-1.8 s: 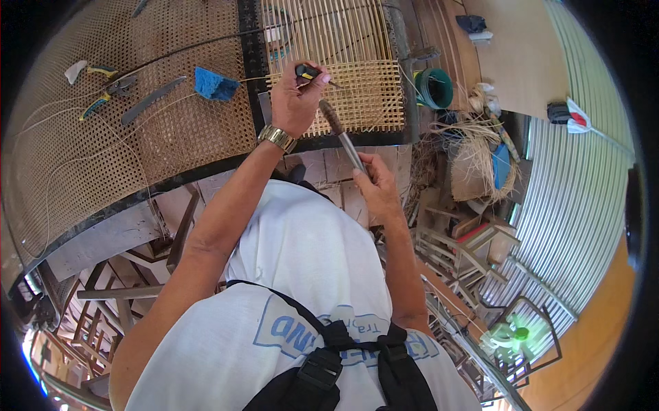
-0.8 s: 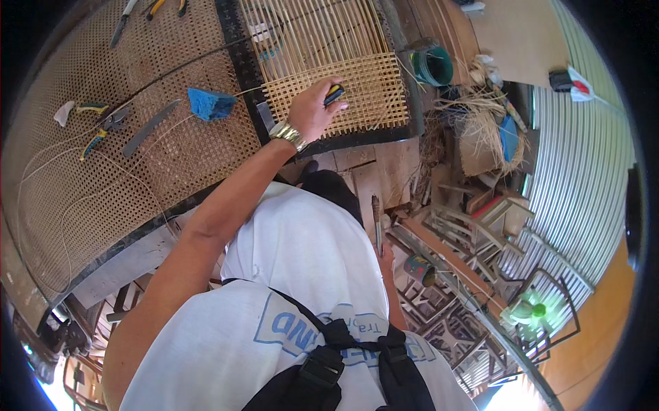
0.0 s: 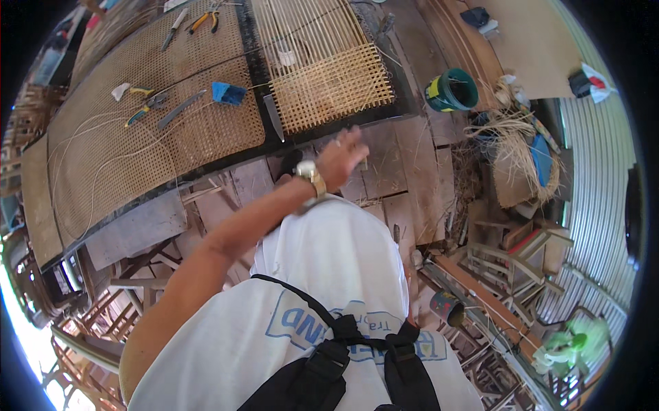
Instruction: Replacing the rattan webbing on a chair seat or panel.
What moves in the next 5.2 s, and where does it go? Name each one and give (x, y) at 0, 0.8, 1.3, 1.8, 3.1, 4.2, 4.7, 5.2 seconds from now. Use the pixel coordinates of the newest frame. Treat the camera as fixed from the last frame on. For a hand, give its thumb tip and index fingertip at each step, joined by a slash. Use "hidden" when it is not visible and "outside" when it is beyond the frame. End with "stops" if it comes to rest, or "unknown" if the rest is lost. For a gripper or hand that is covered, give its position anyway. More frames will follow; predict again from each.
yellow and black screwdriver: (361, 162) (402, 312) (251, 134) (172, 61) (161, 53) stops
metal-shafted hammer: (396, 236) (367, 202) (289, 126) (186, 50) (155, 52) stops
blue sponge: (228, 94) (228, 94) (228, 94) (228, 94) (296, 108) (361, 83) (237, 131) (241, 137)
short metal blade: (274, 117) (274, 117) (274, 117) (274, 117) (274, 117) hidden (185, 66) (165, 66)
left hand: (351, 153)/(365, 141) (395, 338)/(420, 300) (264, 129)/(270, 127) (179, 64)/(179, 56) (257, 97)/(257, 90) (242, 149)/(246, 141) (175, 68)/(178, 60) (183, 125)/(175, 116)
right hand: (391, 262)/(394, 266) (373, 220)/(375, 215) (307, 166)/(306, 155) (306, 120)/(313, 109) (308, 115)/(311, 99) (353, 93)/(364, 82) (238, 136)/(241, 110) (195, 112)/(193, 99)

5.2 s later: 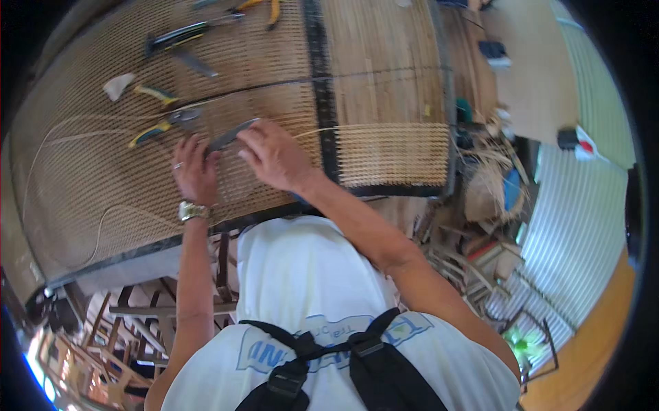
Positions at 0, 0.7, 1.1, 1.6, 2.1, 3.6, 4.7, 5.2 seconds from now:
long metal blade: (232, 135) (374, 113) (374, 148) (367, 139) (364, 132) (454, 111) (455, 108) (312, 153)
long rattan strand: (311, 132) (311, 132) (337, 130) (328, 129) (321, 128) (263, 134) stops
left hand: (215, 151)/(205, 139) (327, 153)/(323, 143) (321, 135)/(309, 135) (323, 127)/(309, 130) (320, 128)/(311, 132) (136, 132)/(124, 127) (153, 174)/(141, 172) (307, 152)/(311, 150)
right hand: (248, 150)/(246, 130) (369, 135)/(362, 134) (385, 165)/(379, 159) (374, 146)/(379, 145) (369, 137)/(378, 137) (470, 122)/(468, 112) (468, 119)/(465, 115) (331, 162)/(326, 156)

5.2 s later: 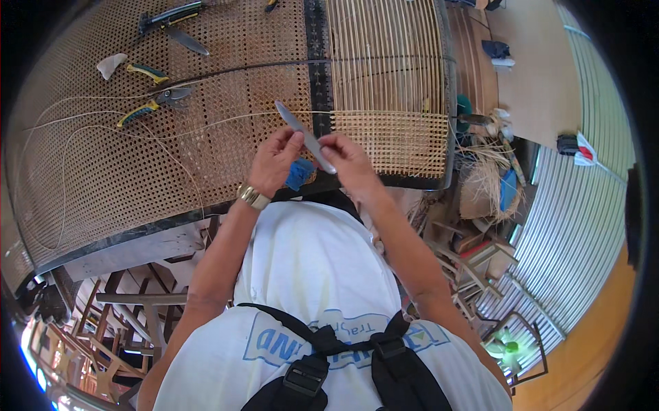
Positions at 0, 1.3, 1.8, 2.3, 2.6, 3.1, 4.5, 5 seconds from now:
long metal blade: (305, 137) (211, 150) (221, 104) stops
long rattan strand: (221, 122) (242, 121) (286, 112) (291, 107) (253, 91) (198, 72) (98, 107) (81, 109)
left hand: (299, 135)/(304, 134) (206, 144)/(194, 148) (269, 101)/(264, 90) (286, 109)/(281, 104) (235, 91)/(229, 87) unknown
right hand: (325, 147)/(319, 141) (274, 125)/(273, 110) (377, 198)/(376, 193) (417, 209)/(415, 205) (428, 199)/(427, 195) (419, 197)/(416, 193) (386, 202)/(385, 203) (395, 203)/(394, 204)

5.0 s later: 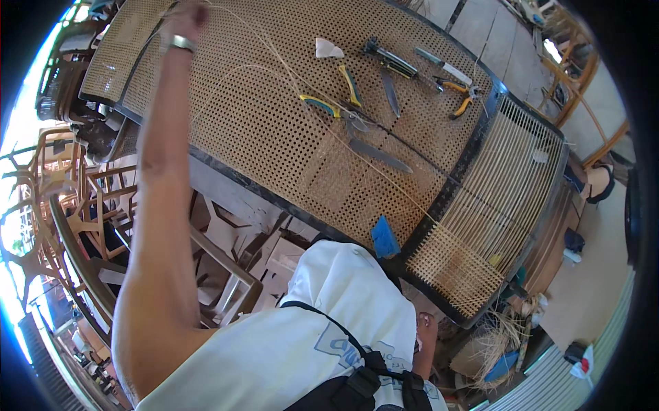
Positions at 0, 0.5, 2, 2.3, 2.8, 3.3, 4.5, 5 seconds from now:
long rattan strand: (270, 49) (342, 158) (291, 121) (316, 116) (327, 133) (334, 138) (383, 177) (379, 158)
left hand: (198, 16)/(195, 12) (369, 173)/(371, 171) unknown
right hand: (420, 316)/(419, 316) (441, 252)/(454, 233) (396, 245)/(391, 244) (329, 131)/(330, 136) (340, 138)/(345, 139) (365, 163)/(368, 164) (431, 273)/(432, 270) (377, 356)/(376, 355)

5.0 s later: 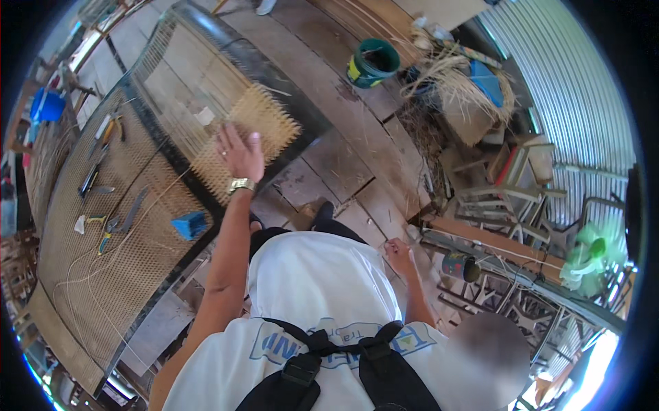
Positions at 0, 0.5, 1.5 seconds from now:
left hand: (253, 133)/(228, 124) (238, 143)/(213, 139) (172, 161)/(162, 170)
right hand: (387, 246)/(388, 245) (395, 154)/(393, 156) (391, 70)/(388, 78)

